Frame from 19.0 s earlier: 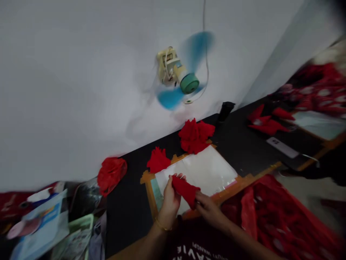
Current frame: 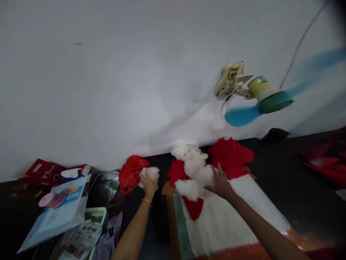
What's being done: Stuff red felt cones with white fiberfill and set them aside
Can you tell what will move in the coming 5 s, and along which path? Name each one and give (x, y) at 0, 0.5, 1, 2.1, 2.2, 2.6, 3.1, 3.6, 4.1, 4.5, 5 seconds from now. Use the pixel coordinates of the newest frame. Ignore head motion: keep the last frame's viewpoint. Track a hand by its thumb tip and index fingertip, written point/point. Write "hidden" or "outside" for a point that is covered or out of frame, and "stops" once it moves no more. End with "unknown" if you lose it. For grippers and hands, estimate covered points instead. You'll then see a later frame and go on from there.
large white fiberfill clump: (198, 178) (200, 179) (246, 193) (257, 197) stops
small white fiberfill clump: (150, 176) (181, 174) hidden hidden hidden hidden hidden hidden hidden hidden hidden
white fiberfill tuft: hidden hidden (219, 185) (211, 220) (208, 212) (192, 213) (198, 206) (199, 206) (202, 204) (204, 204) (207, 212)
left hand: (156, 178)/(147, 170) (178, 179)/(177, 171) (212, 188)/(210, 183) (211, 221)/(208, 217) (205, 216)/(202, 214) (190, 203)/(191, 202) (195, 207)/(194, 203) (197, 203)/(196, 201) (194, 206)/(190, 200) (203, 208)/(202, 211) (208, 218)/(205, 206)
right hand: (206, 184)/(212, 167) (219, 180)/(219, 178) (247, 196)/(252, 186) (212, 205)/(209, 204) (220, 199)/(218, 200) (221, 188)/(224, 177) (214, 204)/(211, 204) (212, 208)/(208, 200) (217, 211)/(215, 210) (212, 219)/(205, 209) (214, 219)/(210, 217)

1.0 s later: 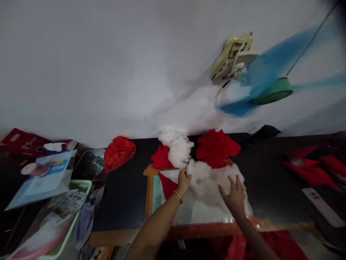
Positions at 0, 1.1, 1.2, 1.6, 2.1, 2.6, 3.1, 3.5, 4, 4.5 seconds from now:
large white fiberfill clump: (219, 183) (228, 188) stops
white fiberfill tuft: (197, 173) (180, 203) (180, 196) (164, 196) (170, 191) (171, 191) (175, 189) (177, 190) (177, 196) (180, 199)
left hand: (190, 176)/(190, 171) (179, 204)/(178, 200) (174, 200)/(174, 197) (163, 187)/(165, 186) (166, 192)/(167, 188) (169, 188)/(171, 186) (167, 190)/(165, 184) (175, 193)/(173, 195) (177, 202)/(177, 191) (180, 202)/(180, 195)
right hand: (219, 186)/(227, 177) (184, 191)/(183, 189) (193, 186)/(192, 187) (196, 177)/(202, 168) (185, 191)/(184, 189) (183, 193)/(182, 186) (186, 197)/(186, 195) (180, 203)/(176, 193) (182, 203)/(180, 201) (185, 203)/(184, 202)

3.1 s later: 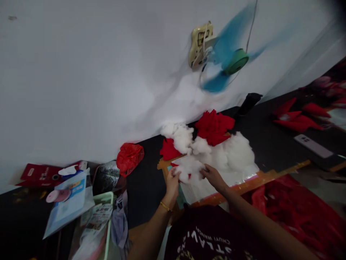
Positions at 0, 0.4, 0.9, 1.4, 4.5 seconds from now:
red felt cone: (175, 166) (175, 166) (175, 166) (175, 166) (182, 167)
white fiberfill tuft: (189, 168) (190, 168) (193, 173) (196, 174) (212, 178)
left hand: (183, 171)/(179, 168) (189, 171)/(189, 173) (194, 177)/(191, 169) (196, 176)/(194, 171) (188, 173)/(188, 172)
right hand: (200, 170)/(199, 170) (197, 177)/(191, 171) (198, 176)/(196, 176) (200, 176)/(200, 176) (212, 175)/(209, 174)

